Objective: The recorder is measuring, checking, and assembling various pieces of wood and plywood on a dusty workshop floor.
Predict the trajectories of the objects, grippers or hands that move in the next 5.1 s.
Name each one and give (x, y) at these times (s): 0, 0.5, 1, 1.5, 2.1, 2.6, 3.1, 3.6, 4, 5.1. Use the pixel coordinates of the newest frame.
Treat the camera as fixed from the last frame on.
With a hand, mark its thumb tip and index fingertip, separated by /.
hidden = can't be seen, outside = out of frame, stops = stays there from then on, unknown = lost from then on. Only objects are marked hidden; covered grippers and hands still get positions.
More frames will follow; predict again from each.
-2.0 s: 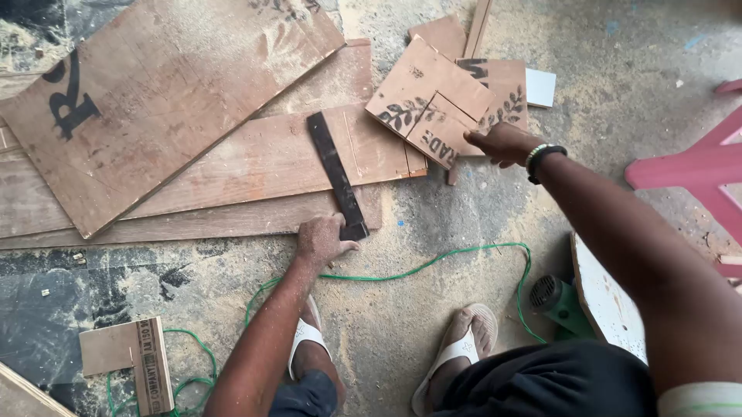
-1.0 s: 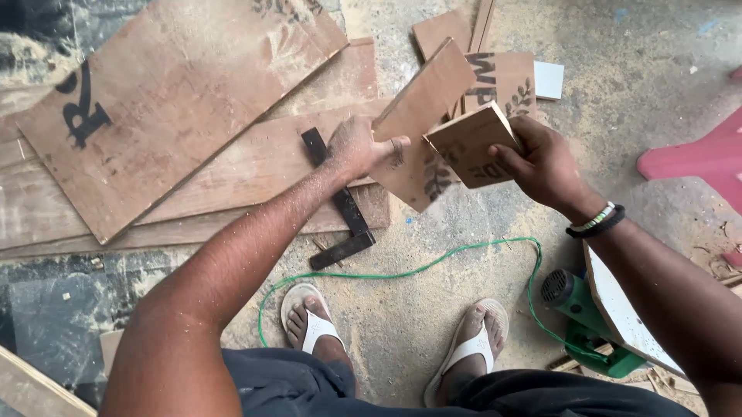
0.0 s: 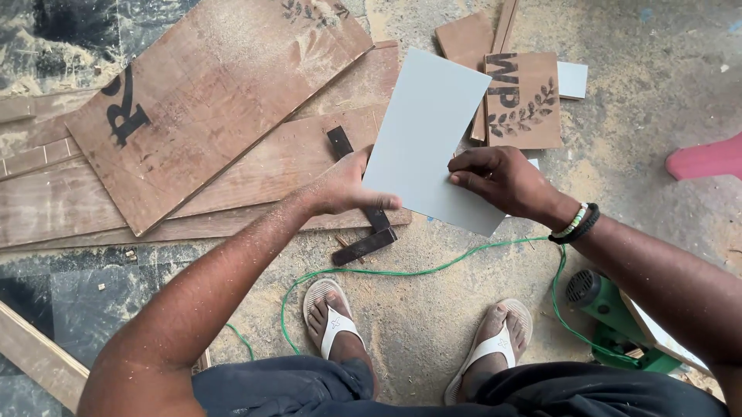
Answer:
L-shaped plywood piece with leaf print and white face: (423, 151) (422, 148) (362, 107) (322, 136) (323, 152) (319, 147) (304, 139) (348, 147) (354, 142) (362, 146)
black metal try square: (372, 211) (372, 211) (372, 211) (368, 203) (366, 207) (400, 163) (428, 128) (410, 118) (393, 83) (347, 87)
left hand: (401, 207)/(401, 147) (416, 167)/(405, 164) (350, 139)/(343, 130) (308, 154)/(295, 139) (272, 127)/(266, 119) (234, 95)/(234, 83) (270, 141)/(260, 127) (322, 146)/(306, 130) (327, 149)/(308, 108) (337, 152)/(327, 123)
right hand: (455, 178)/(453, 172) (448, 168)/(454, 165) (474, 179)/(482, 150) (398, 256)/(373, 251) (373, 225)/(381, 203) (448, 183)/(449, 179) (461, 164)/(471, 160) (442, 159)/(441, 170) (446, 104)/(418, 122) (463, 89)/(461, 106)

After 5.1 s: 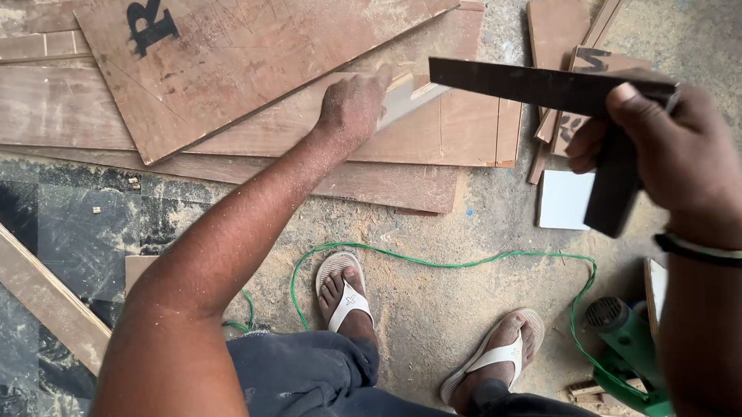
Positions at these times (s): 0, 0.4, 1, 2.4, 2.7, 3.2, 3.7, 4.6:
L-shaped plywood piece with leaf print and white face: (402, 100) (408, 105) (399, 99) (396, 99) (390, 106) (380, 100) (378, 105) (366, 116)
black metal try square: (556, 89) (624, 110) (488, 76) hidden (497, 76) (494, 88) (485, 106) (461, 149)
left hand: (384, 109)/(378, 68) (388, 115)/(384, 88) (386, 112)/(385, 80) (369, 114)/(370, 95) (363, 111)/(366, 98) (359, 117)/(361, 85) (353, 122)/(352, 94) (348, 105)/(326, 93)
right hand: (620, 87)/(597, 103) (579, 53)/(573, 62) (523, 53)/(519, 85) unknown

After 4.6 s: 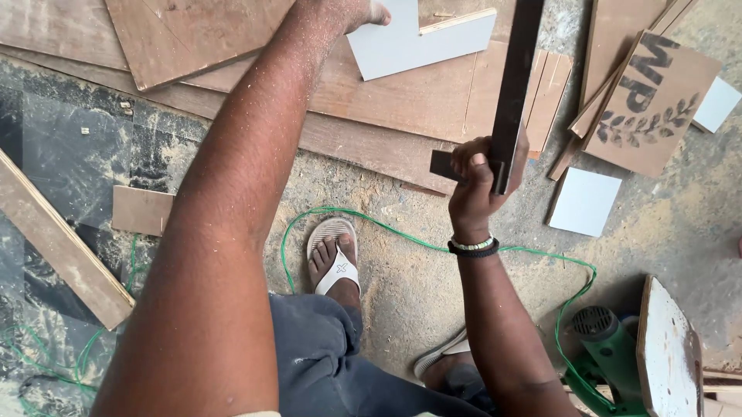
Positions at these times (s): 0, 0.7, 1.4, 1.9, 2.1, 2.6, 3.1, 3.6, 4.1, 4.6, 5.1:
L-shaped plywood piece with leaf print and white face: (406, 42) (404, 33) (414, 40) (345, 45) (212, 78) (173, 247) (162, 232) (167, 219) (314, 147) (370, 132) (373, 123)
L-shaped plywood piece with company lettering and white face: (144, 211) (144, 211) (144, 211) (144, 211) (144, 211) (144, 211) (144, 211) (125, 235) (249, 101) (497, 100) (498, 109)
black metal try square: (516, 87) (477, 59) (456, 62) (445, 86) (440, 103) (387, 160) (424, 101) stops
left hand: (389, 24)/(365, 5) (390, 28)/(366, 8) (390, 30)/outside (318, 30)/outside (175, 96)/(164, 95) (179, 288)/(179, 299) (211, 260)/(147, 260) (213, 257)/(143, 245) (326, 216)/(263, 158) (359, 173)/(372, 163) (377, 166)/(376, 161)
right hand: (475, 153)/(496, 112) (468, 127)/(477, 101) (450, 123)/(452, 90) (467, 142)/(488, 107) (458, 134)/(491, 102) (459, 144)/(468, 125) (466, 140)/(469, 129) (459, 142)/(459, 136) (458, 151)/(403, 138) (496, 138)/(494, 141) (503, 153)/(501, 145)

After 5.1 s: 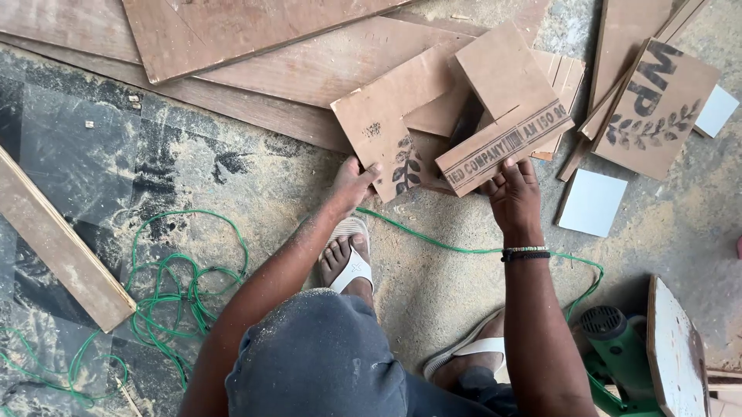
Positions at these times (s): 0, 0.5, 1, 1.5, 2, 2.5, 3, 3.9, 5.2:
L-shaped plywood piece with leaf print and white face: (380, 122) (358, 117) (358, 117) (395, 136) (426, 92) (372, 115) (438, 131) (379, 139) (394, 141)
L-shaped plywood piece with company lettering and white face: (510, 116) (410, 86) (437, 139) (526, 114) (446, 116) (412, 128) (455, 133) (413, 146) (413, 139)
left hand: (380, 166)/(378, 161) (412, 178)/(400, 155) (374, 122)/(386, 92) (372, 140)/(367, 134) (446, 170)/(423, 116) (399, 176)/(403, 165) (451, 222)/(433, 162) (394, 173)/(384, 155) (430, 246)/(400, 145)
right hand: (511, 160)/(509, 152) (422, 156)/(421, 143) (478, 179)/(484, 149) (502, 164)/(503, 153) (447, 174)/(464, 155) (396, 220)/(439, 149) (413, 232)/(452, 151) (436, 219)/(459, 148) (407, 214)/(415, 157)

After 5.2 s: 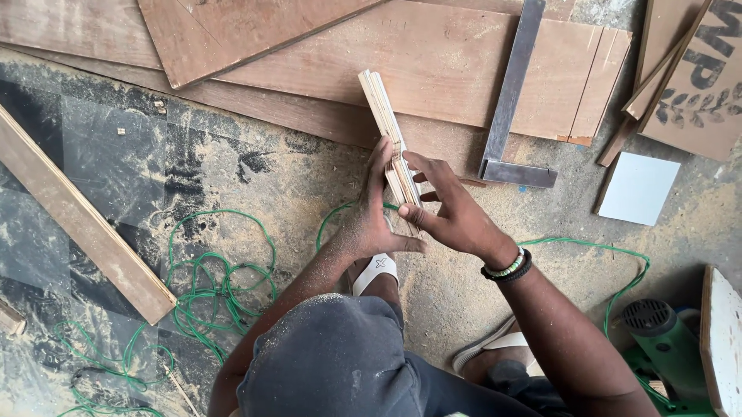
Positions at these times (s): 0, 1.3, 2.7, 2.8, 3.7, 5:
L-shaped plywood piece with leaf print and white face: (383, 139) (509, 105) (533, 59) (534, 58) (438, 72) (355, 108)
L-shaped plywood piece with company lettering and white face: (393, 139) (344, 143) (339, 99) (339, 98) hidden (502, 93)
left hand: (430, 243)/(389, 143) (357, 200)/(317, 123) (353, 147)/(318, 99) (353, 148)/(318, 101) (461, 163)/(437, 126) (385, 148)/(378, 144)
right hand: (400, 214)/(405, 154) (543, 120)/(555, 106) (522, 105)/(587, 53) (520, 104)/(587, 54) (432, 141)/(438, 120) (558, 100)/(626, 75)

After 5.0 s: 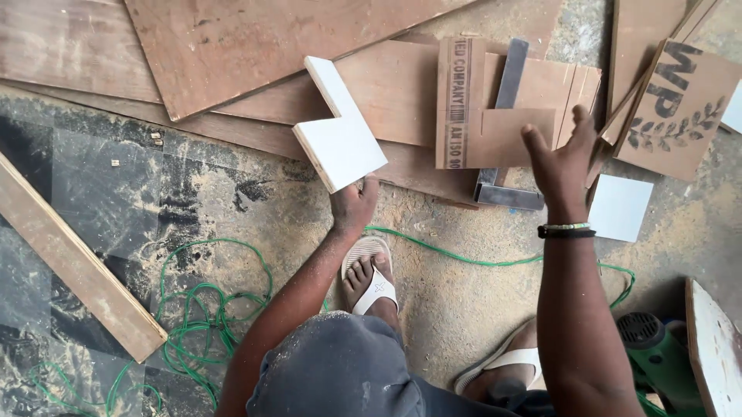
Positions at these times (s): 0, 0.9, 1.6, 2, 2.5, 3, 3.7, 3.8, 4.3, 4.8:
L-shaped plywood piece with leaf print and white face: (342, 137) (354, 124) (344, 123) (347, 126) (384, 107) (362, 110) (357, 88) (352, 90) (354, 88) (360, 84)
L-shaped plywood piece with company lettering and white face: (478, 122) (485, 95) (519, 108) (542, 110) (556, 116) (556, 120) (562, 124) (566, 123) (579, 123) (579, 122)
black metal try square: (506, 98) (506, 98) (506, 98) (586, 76) (602, 68) stops
large plywood board with black R print: (261, 35) (261, 35) (261, 35) (261, 35) (261, 35) (261, 35) (270, 30) (267, 37) (244, 44) (244, 44)
left hand: (371, 174)/(365, 170) (371, 158)/(364, 151) (367, 159)/(359, 155) (368, 161)/(357, 155) (391, 142)/(383, 133) (381, 145)/(369, 137) (373, 126)/(364, 128) (374, 129)/(363, 126) (386, 143)/(361, 130) (378, 140)/(363, 135)
right hand: (528, 127)/(584, 105) (487, 138)/(514, 112) (500, 143)/(498, 147) (522, 145)/(519, 151) (527, 147)/(522, 153) (524, 148)/(523, 150) (528, 150)/(524, 156) (526, 150)/(523, 154) (529, 149)/(539, 147) (531, 150)/(543, 147)

